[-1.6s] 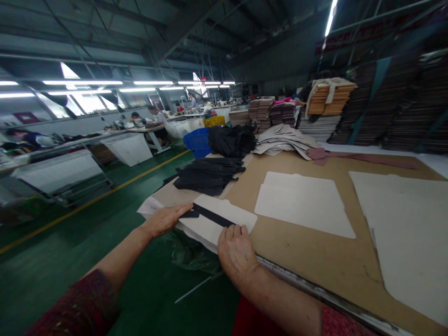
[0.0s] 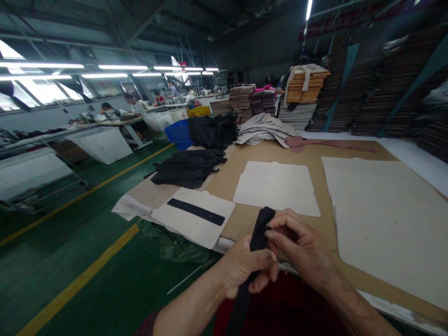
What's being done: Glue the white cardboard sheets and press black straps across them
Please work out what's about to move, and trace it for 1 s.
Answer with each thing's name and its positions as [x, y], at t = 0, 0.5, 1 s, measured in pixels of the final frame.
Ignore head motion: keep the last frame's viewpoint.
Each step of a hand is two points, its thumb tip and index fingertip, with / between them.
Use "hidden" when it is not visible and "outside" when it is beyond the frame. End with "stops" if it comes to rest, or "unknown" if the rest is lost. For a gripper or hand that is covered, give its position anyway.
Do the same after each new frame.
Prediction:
bunch of black straps: [257, 243] [242, 236] [227, 255]
black strap: hidden [280, 236] [274, 249]
left hand: [274, 249]/[274, 259] [263, 253]/[252, 252] [238, 272]/[241, 269]
right hand: [269, 232]/[269, 234] [326, 221]/[312, 224] [312, 237]/[305, 231]

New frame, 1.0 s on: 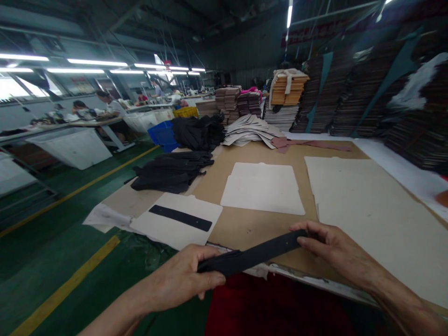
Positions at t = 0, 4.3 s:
bunch of black straps: [214, 263] [228, 178]
black strap: [262, 253] [259, 193]
left hand: [225, 281]/[229, 277] [235, 184]/[230, 187]
right hand: [297, 237]/[291, 231] [294, 198]/[294, 199]

